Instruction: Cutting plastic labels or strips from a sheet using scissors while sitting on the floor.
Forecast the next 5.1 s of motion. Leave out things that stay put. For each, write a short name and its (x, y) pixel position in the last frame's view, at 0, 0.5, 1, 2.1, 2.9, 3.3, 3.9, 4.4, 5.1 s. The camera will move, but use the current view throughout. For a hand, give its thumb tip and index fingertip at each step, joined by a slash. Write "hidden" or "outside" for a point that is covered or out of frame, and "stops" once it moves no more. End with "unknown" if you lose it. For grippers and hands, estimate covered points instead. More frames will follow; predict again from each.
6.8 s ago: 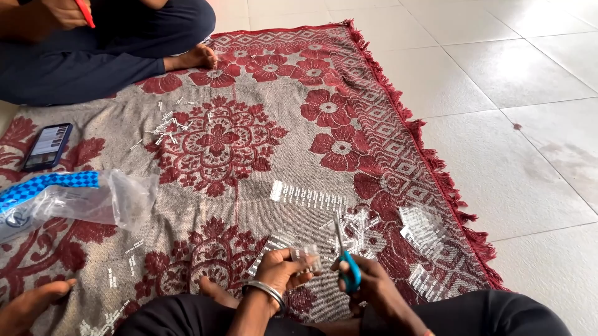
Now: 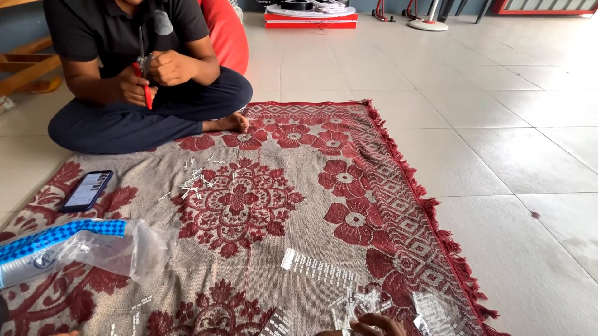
small clear plastic label sheet: hidden hidden outside (366, 331) (363, 328) (364, 324) (367, 320) (364, 324) (362, 322)
right hand: (350, 335)/(347, 323) (360, 334)/(361, 315) outside/(361, 329) (377, 334)/(381, 324) (384, 331)/(383, 328) (388, 324)/(387, 318) (390, 329)/(389, 320) (378, 331)/(374, 322) (373, 335)/(369, 317)

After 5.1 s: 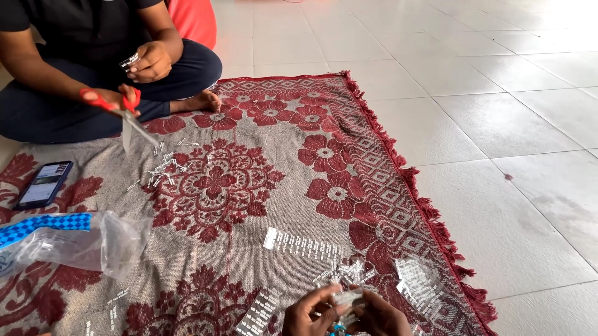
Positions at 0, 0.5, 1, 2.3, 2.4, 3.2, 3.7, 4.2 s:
small clear plastic label sheet: (348, 300) (344, 296) (343, 301) (345, 297) (345, 297) (342, 314) (336, 309) (335, 298)
left hand: (340, 309)/(339, 290) (335, 310)/(335, 293) (335, 315)/(337, 300) (338, 306)/(334, 285) (340, 307)/(335, 287) (348, 322)/(354, 319) (348, 321)/(355, 313) (319, 284)/(330, 278)
right hand: (359, 310)/(354, 293) (350, 315)/(355, 282) (352, 318)/(353, 290) (358, 308)/(360, 285) (350, 320)/(356, 283) outside/(331, 306) outside/(329, 302) (337, 325)/(350, 285)

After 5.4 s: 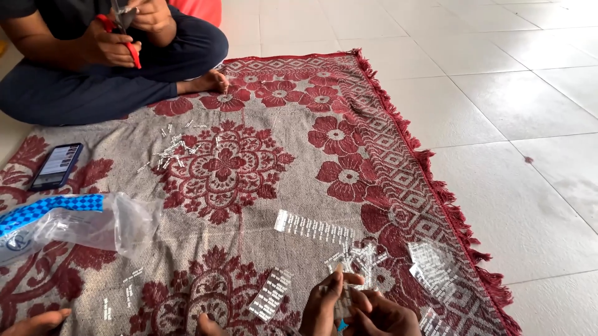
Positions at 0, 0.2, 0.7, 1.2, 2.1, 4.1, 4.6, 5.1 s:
small clear plastic label sheet: (344, 301) (355, 288) (361, 281) (359, 289) (355, 281) (327, 256) (315, 250) (343, 274)
left hand: (337, 276)/(359, 282) (338, 276)/(354, 263) (348, 284)/(351, 283) (339, 280)/(353, 269) (353, 286)/(356, 285) (320, 262)/(325, 259) (310, 257)/(315, 255) (339, 280)/(341, 281)
right hand: (358, 310)/(357, 297) (368, 302)/(368, 302) (384, 290)/(379, 289) (380, 300)/(374, 301) (377, 293)/(373, 291) unknown

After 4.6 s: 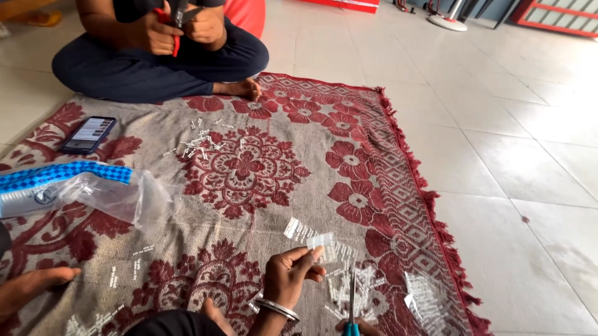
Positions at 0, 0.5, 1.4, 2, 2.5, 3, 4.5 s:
small clear plastic label sheet: (321, 247) (342, 275) (343, 274) (341, 273) (339, 273) (340, 275) (342, 283)
left hand: (317, 252)/(320, 253) (338, 279)/(339, 281) (339, 277)/(340, 279) (338, 276)/(338, 278) (336, 276)/(339, 278) (337, 278)/(340, 280) (340, 286)/(343, 287)

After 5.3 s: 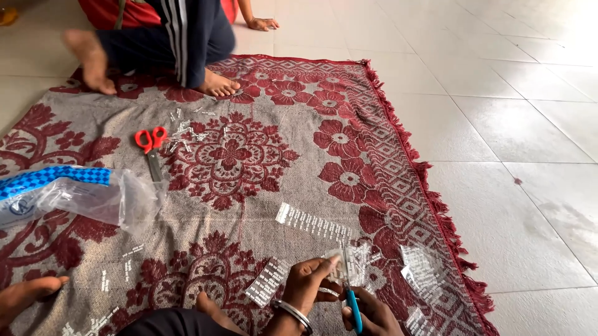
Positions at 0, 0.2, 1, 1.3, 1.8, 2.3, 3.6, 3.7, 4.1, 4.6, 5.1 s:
blue-handled scissors: (349, 290) (346, 291) (349, 294) (352, 292) (349, 292) (352, 289) (381, 280) (388, 280) (387, 278) (340, 305) (341, 300)
small clear plastic label sheet: (336, 263) (336, 264) (337, 265) (340, 266) (338, 266) (338, 266) (353, 281) (361, 281) (359, 280) (330, 250) (335, 259)
left hand: (334, 259)/(337, 265) (334, 258)/(337, 260) (336, 262)/(337, 265) (338, 267)/(339, 266) (338, 268)/(340, 271) (339, 272)/(338, 275) (350, 284)/(354, 278) (348, 283)/(353, 279) (349, 285)/(348, 286) (322, 258)/(323, 258) (329, 265)/(329, 266)
right hand: (345, 306)/(343, 296) (342, 307)/(342, 298) (344, 309)/(341, 305) (347, 307)/(345, 302) (347, 309)/(344, 301) (349, 304)/(345, 298) (363, 297)/(368, 280) (367, 295)/(371, 279) (369, 293)/(372, 276) (328, 318)/(329, 307) (332, 310)/(334, 312)

